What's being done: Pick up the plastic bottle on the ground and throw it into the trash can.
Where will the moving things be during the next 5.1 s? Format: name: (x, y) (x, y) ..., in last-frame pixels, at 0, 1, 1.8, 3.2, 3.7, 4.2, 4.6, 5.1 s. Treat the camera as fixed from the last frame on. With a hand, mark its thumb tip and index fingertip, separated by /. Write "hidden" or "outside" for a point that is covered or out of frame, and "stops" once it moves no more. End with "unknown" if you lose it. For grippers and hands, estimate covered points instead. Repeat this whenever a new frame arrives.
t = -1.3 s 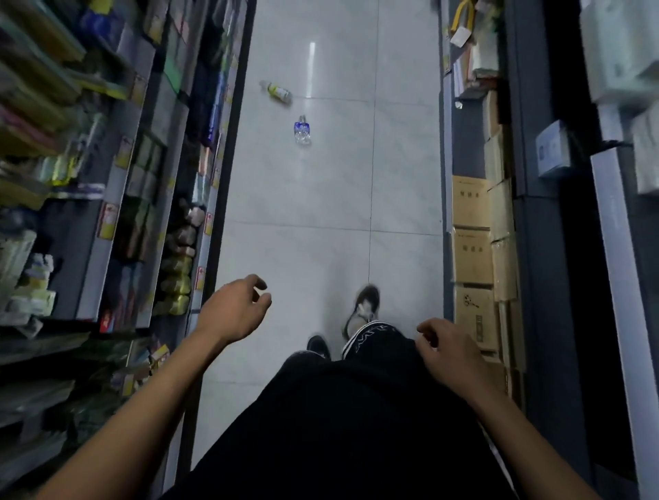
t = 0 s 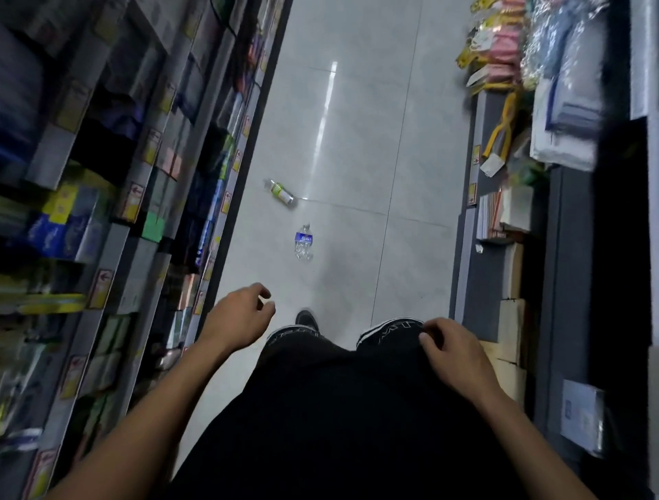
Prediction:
clear plastic bottle with blue label: (304, 242) (304, 242) (304, 242) (302, 230) (347, 304) (355, 413) (345, 490) outside
clear plastic bottle with green and yellow label: (281, 193) (281, 193) (281, 193) (272, 182) (275, 227) (267, 321) (206, 491) outside
left hand: (271, 301)/(269, 296) (307, 209)/(303, 214) (307, 218)/(304, 223) (307, 210)/(300, 240) (352, 282)/(351, 314) (354, 392)/(355, 424) (330, 472)/(345, 492) outside
right hand: (423, 333)/(422, 330) (369, 151)/(367, 154) (308, 196)/(311, 197) (286, 178)/(281, 167) (287, 217)/(287, 212) (287, 311)/(266, 306) (226, 472)/(197, 471) outside

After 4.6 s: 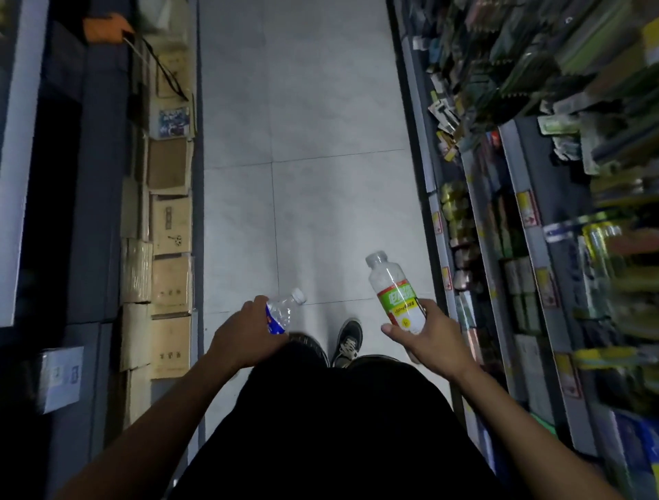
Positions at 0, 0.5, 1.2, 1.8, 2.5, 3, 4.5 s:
clear plastic bottle with blue label: (276, 316) (234, 222) outside outside outside outside outside
clear plastic bottle with green and yellow label: (396, 296) (353, 120) outside outside outside outside outside
left hand: (293, 338)/(275, 311) (251, 231)/(233, 221) (278, 4)/outside outside outside outside outside
right hand: (386, 325)/(410, 305) (355, 151)/(375, 138) outside outside outside outside outside

